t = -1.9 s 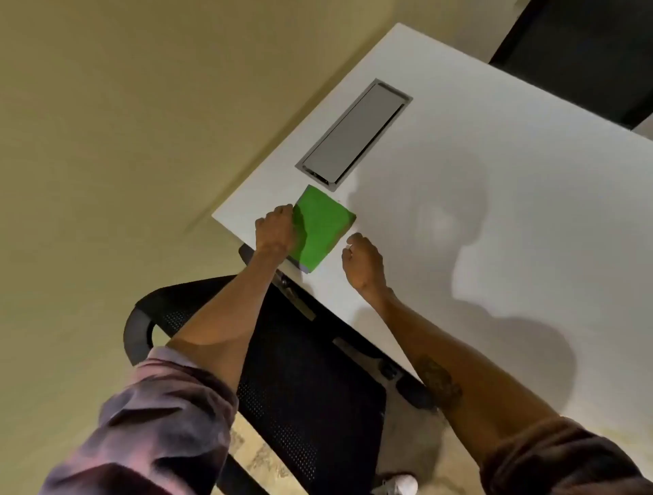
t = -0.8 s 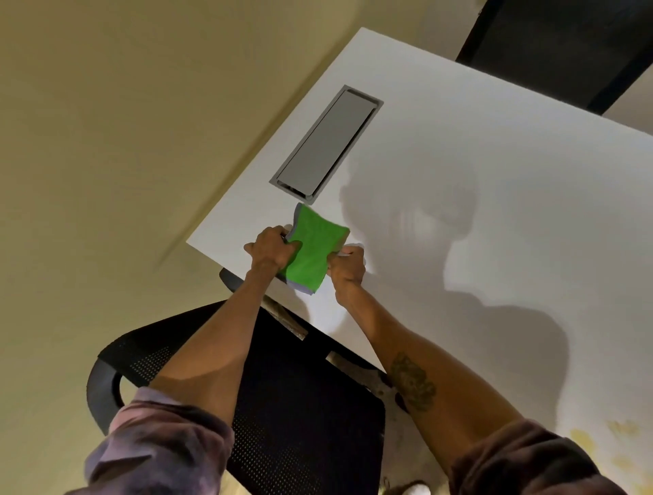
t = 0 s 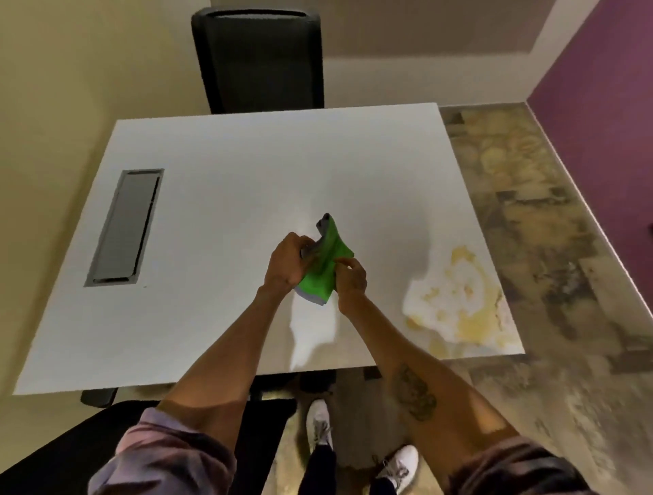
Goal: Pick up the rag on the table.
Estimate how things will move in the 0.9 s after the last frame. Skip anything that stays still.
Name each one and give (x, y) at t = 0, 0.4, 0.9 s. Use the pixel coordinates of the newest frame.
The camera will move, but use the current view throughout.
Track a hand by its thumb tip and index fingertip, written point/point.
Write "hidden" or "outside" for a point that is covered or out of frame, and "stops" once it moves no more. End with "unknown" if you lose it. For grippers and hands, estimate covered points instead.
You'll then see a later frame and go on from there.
green and gray rag: (324, 261) (465, 308) (568, 369)
left hand: (318, 252)/(315, 252) (456, 297)/(462, 292) (546, 372)/(541, 363)
right hand: (339, 269)/(335, 260) (482, 280)/(463, 290) (568, 365)/(559, 373)

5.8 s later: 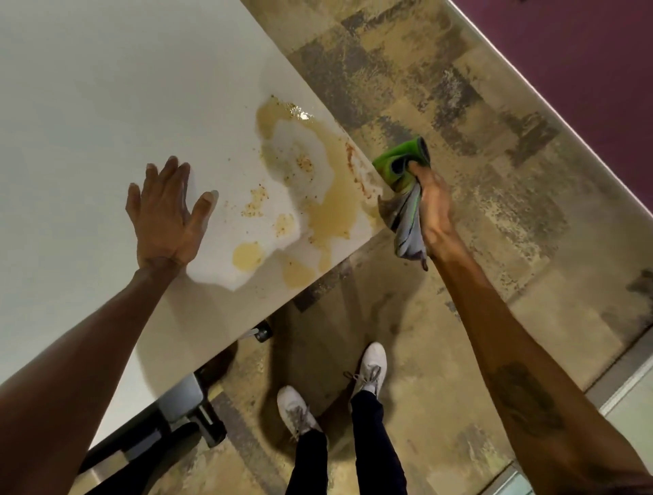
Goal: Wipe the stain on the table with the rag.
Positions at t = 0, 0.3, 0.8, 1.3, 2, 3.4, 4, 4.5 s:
green and gray rag: (405, 196) (386, 205) (380, 207) (368, 215) (361, 194) (349, 191) (318, 131) (290, 111)
left hand: (204, 190)/(178, 169) (205, 190)/(178, 170) (201, 191)/(179, 170) (201, 191)/(180, 171) (203, 189)/(181, 168) (192, 184)/(180, 168) (196, 187)/(180, 168) (191, 184)/(182, 168)
right hand: (412, 165)/(398, 166) (382, 165)/(383, 165) (366, 185)/(384, 148) (342, 216)/(350, 172) (336, 166)/(342, 131) (318, 175)/(334, 133) (299, 120)/(297, 76) (265, 103)/(245, 73)

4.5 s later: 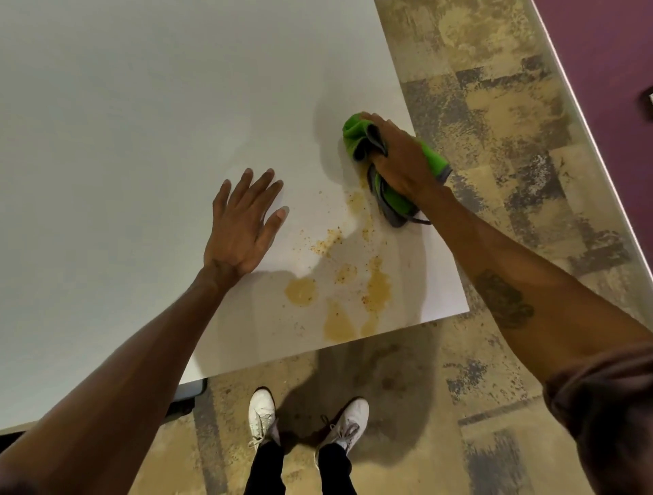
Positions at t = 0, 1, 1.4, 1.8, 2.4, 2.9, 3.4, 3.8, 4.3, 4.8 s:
green and gray rag: (394, 169) (401, 297) (372, 294) (344, 242) (329, 195) (312, 274) (297, 320) (277, 298) (272, 210) (267, 265)
left hand: (279, 206)/(275, 183) (258, 219)/(258, 197) (233, 238)/(224, 210) (240, 238)/(224, 211) (229, 235)/(226, 207) (225, 239)/(223, 209) (197, 272)/(207, 242) (162, 266)/(154, 239) (166, 263)/(160, 236) (165, 266)/(160, 239)
right hand: (374, 154)/(368, 120) (378, 267)/(374, 245) (364, 267)/(391, 239) (336, 215)/(364, 192) (303, 181)/(296, 156) (278, 265)/(266, 243) (271, 298)/(269, 272) (279, 267)/(307, 249) (259, 184)/(272, 170) (234, 257)/(229, 249)

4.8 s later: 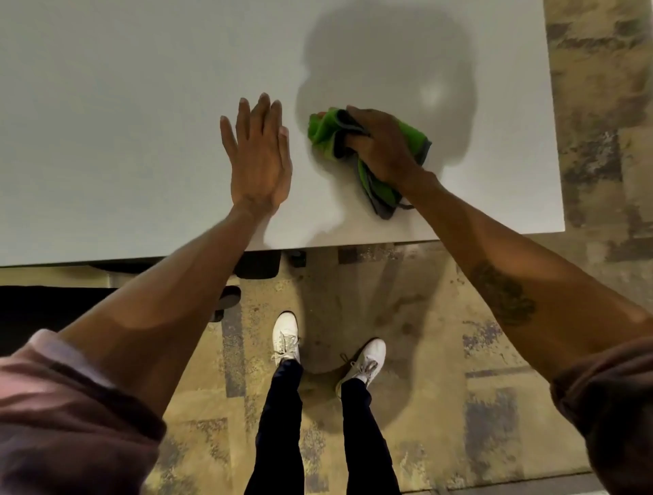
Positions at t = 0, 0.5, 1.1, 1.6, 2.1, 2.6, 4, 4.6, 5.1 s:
green and gray rag: (372, 153) (357, 236) (351, 241) (431, 245) (536, 245) (593, 255) (508, 158) (481, 54) (382, 81)
left hand: (279, 130)/(271, 106) (277, 130)/(275, 111) (277, 129)/(277, 115) (286, 131)/(282, 123) (287, 133)/(279, 126) (287, 136)/(278, 126) (279, 135)/(274, 115) (268, 134)/(262, 111) (266, 132)/(260, 107)
right hand: (344, 137)/(336, 130) (334, 234)/(309, 214) (336, 268)/(300, 246) (408, 253)/(393, 249) (497, 254)/(490, 242) (595, 243)/(604, 210) (496, 130)/(525, 105) (461, 24)/outside (349, 70)/(346, 34)

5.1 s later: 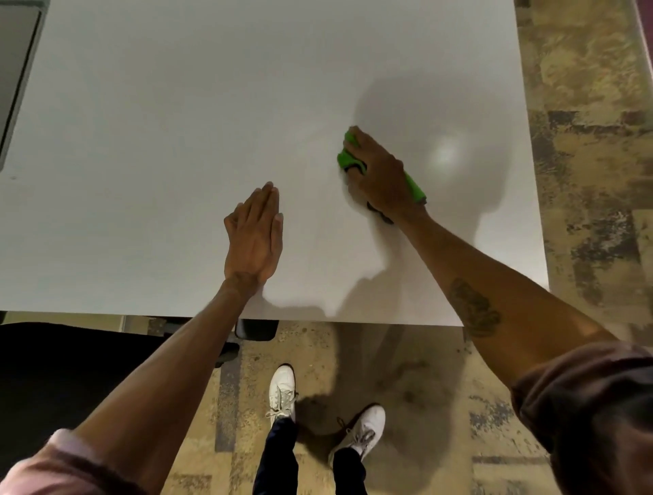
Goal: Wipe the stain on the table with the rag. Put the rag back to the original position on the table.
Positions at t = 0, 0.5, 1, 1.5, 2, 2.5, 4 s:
green and gray rag: (380, 179) (329, 250) (325, 327) (340, 376) (324, 360) (276, 372) outside
left hand: (274, 216)/(272, 193) (270, 215)/(269, 191) (262, 251)/(266, 231) (270, 296)/(275, 274) (275, 311)/(285, 328) (294, 347)/(290, 323) outside
right hand: (351, 169)/(350, 140) (297, 258)/(290, 229) (290, 332)/(279, 306) (326, 350)/(320, 326) (327, 327)/(319, 313) (288, 348)/(261, 339) outside

